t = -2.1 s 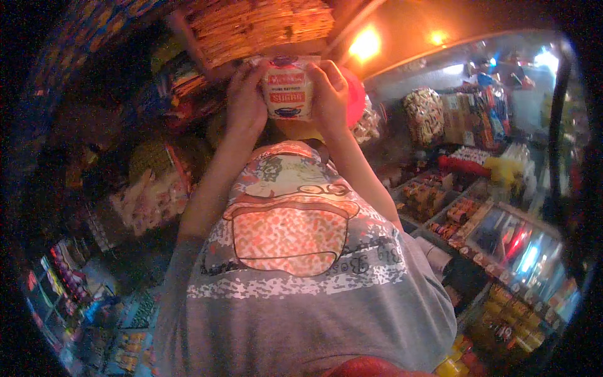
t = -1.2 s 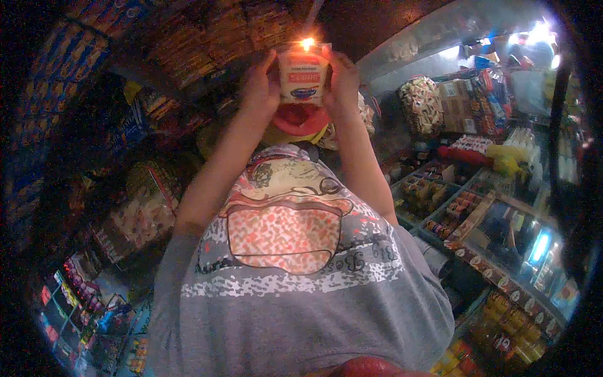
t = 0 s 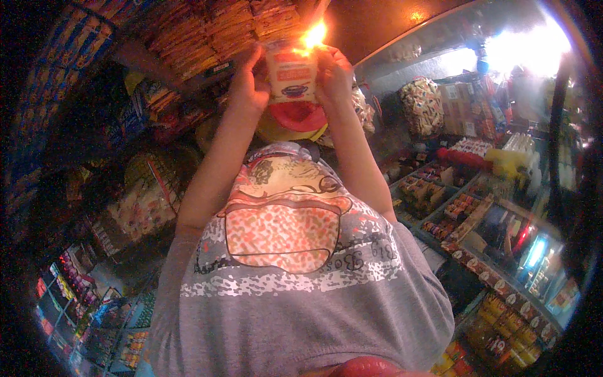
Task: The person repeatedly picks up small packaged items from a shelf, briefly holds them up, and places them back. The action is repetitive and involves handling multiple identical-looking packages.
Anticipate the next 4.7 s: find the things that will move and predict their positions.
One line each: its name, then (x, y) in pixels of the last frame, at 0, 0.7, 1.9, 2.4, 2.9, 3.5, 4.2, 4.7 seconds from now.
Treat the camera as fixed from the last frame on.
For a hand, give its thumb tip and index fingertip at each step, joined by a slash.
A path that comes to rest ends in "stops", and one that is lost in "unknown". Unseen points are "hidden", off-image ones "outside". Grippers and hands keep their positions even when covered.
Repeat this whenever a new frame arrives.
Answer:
small sugar packet with red label: (292, 74) (369, 137) hidden hidden hidden hidden hidden hidden
small sugar packet with red label: hidden hidden (151, 191) (126, 212) (146, 181) (147, 178) (153, 173) (164, 162)
left hand: (253, 47)/(261, 45) (291, 79)/(306, 73) (154, 197)/(152, 200) (118, 205)/(117, 205) (141, 189)/(125, 177) (133, 183)/(133, 179) (142, 185)/(142, 176) (148, 159)/(153, 149)
right hand: (319, 46)/(315, 44) (374, 132)/(366, 118) (338, 191)/(342, 181) (195, 179)/(184, 154) (153, 189)/(144, 174) (145, 162)/(144, 157) (156, 156)/(153, 154) (163, 145)/(162, 141)

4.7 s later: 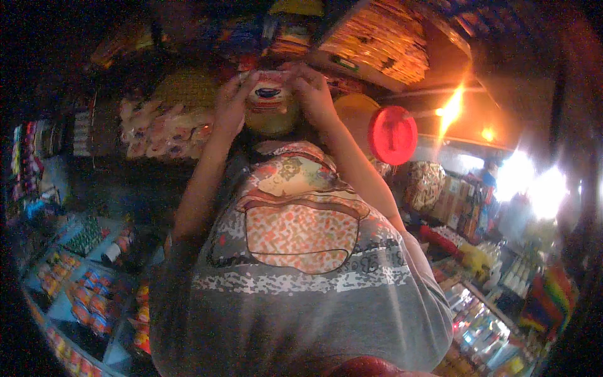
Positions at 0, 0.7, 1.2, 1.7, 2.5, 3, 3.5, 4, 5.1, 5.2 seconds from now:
small sugar packet with red label: (269, 92) (359, 100) (368, 100) (391, 109) (376, 92) (368, 102) (391, 129) (399, 144) hidden hidden
left hand: (256, 78)/(261, 73) (345, 60)/(349, 56) (358, 55)/(362, 56) (380, 70)/(383, 67) (366, 45)/(370, 48) (378, 68)/(379, 75) (386, 133)/(391, 122) (395, 143)/(402, 132) (121, 111)/(120, 111) (121, 102)/(120, 102)
right hand: (286, 78)/(283, 73) (400, 94)/(394, 91) (407, 92)/(404, 90) (429, 110)/(426, 107) (418, 87)/(414, 84) (404, 86)/(390, 80) (388, 137)/(402, 122) (398, 161)/(403, 142) (358, 213)/(360, 214) (353, 216)/(357, 215)

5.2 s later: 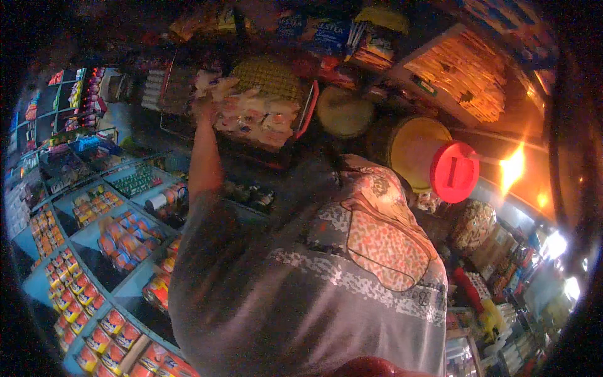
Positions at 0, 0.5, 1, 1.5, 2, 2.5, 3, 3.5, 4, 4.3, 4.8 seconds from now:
small sugar packet with red label: hidden (213, 85) (322, 89) (315, 81) (319, 84) (332, 88) (408, 125) (420, 132) (434, 137) (444, 145) (442, 137)
left hand: (211, 91)/(210, 90) (226, 76)/(223, 76) (303, 79)/(302, 69) (291, 72)/(291, 67) (296, 77)/(301, 72) (319, 72)/(322, 69) (407, 91)/(412, 89) (414, 92)/(422, 91) (430, 99)/(435, 96) (444, 106)/(449, 106) (446, 95)/(450, 95)
right hand: (412, 247)/(415, 247) (407, 228)/(413, 220) (314, 105)/(320, 74) (342, 77)/(340, 74) (340, 76)/(340, 69) (352, 82)/(352, 79) (439, 125)/(437, 122) (458, 139)/(455, 132) (470, 141)/(468, 135) (478, 154)/(474, 146) (477, 143)/(472, 138)

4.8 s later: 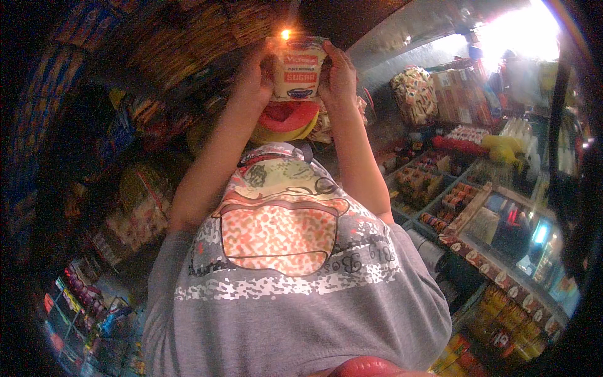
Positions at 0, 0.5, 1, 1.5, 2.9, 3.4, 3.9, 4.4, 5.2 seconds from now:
small sugar packet with red label: (300, 72) (284, 71) (283, 73) (303, 69) (338, 105) (321, 117) (303, 107) (295, 111) (295, 100)
left hand: (268, 44)/(274, 39) (250, 47)/(255, 43) (248, 48)/(254, 44) (273, 47)/(277, 44) (332, 114)/(334, 93) (298, 121)/(302, 102) (281, 105)/(283, 101) (276, 108)/(280, 101) (268, 66)/(278, 61)
right hand: (328, 45)/(322, 45) (312, 44)/(307, 43) (314, 43)/(309, 44) (334, 42)/(326, 42) (338, 122)/(349, 96) (312, 137)/(319, 114) (297, 116)/(297, 104) (314, 104)/(312, 97) (306, 64)/(306, 67)

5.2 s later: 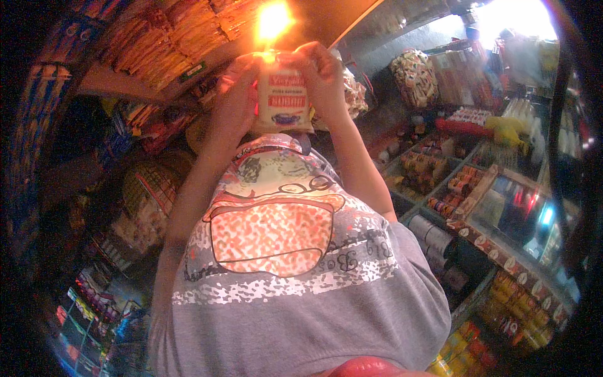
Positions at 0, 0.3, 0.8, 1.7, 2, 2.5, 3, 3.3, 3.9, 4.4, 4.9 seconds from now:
small sugar packet with red label: (285, 94) (277, 72) (282, 63) (325, 95) (354, 151) hidden hidden hidden hidden hidden hidden
small sugar packet with red label: hidden hidden hidden hidden hidden hidden hidden (141, 199) (157, 136) (209, 93) (239, 90)
left hand: (256, 63)/(265, 57) (247, 44)/(249, 39) (247, 29)/(254, 25) (316, 120)/(316, 93) (267, 126)/(266, 112) (169, 169)/(167, 172) (135, 218)/(135, 221) (137, 205)/(137, 209) (149, 155)/(149, 154) (156, 117)/(151, 101) (199, 80)/(209, 66)
right hand: (294, 58)/(294, 60) (287, 36)/(284, 39) (295, 28)/(293, 31) (329, 119)/(336, 89) (358, 148)/(359, 148) (364, 143)/(366, 142) (396, 137)/(395, 138) (397, 159)/(394, 157) (185, 157)/(171, 118) (211, 136)/(209, 97) (273, 77)/(266, 66)

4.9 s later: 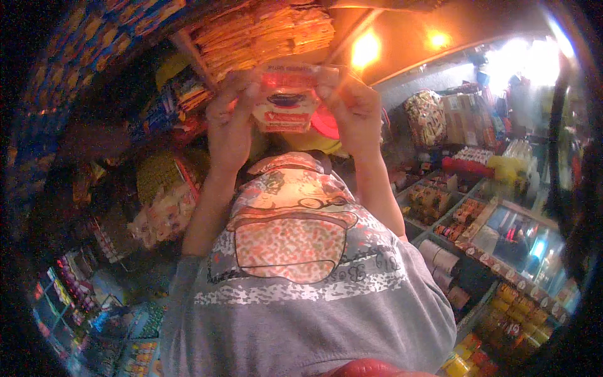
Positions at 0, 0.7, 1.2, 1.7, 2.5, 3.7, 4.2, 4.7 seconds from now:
small sugar packet with red label: (287, 98) (323, 113) (320, 120) (322, 118) (309, 98) (333, 88) (317, 86) (308, 87)
left hand: (252, 83)/(261, 73) (301, 116)/(309, 109) (304, 116)/(312, 107) (309, 106)/(309, 104) (287, 66)/(289, 63) (303, 54)/(307, 50) (285, 52)/(291, 50) (271, 58)/(275, 55)
right hand: (318, 90)/(313, 80) (351, 105)/(338, 102) (339, 121)/(337, 109) (341, 113)/(341, 111) (337, 68)/(330, 71) (365, 63)/(360, 65) (345, 61)/(344, 60) (336, 59)/(333, 61)

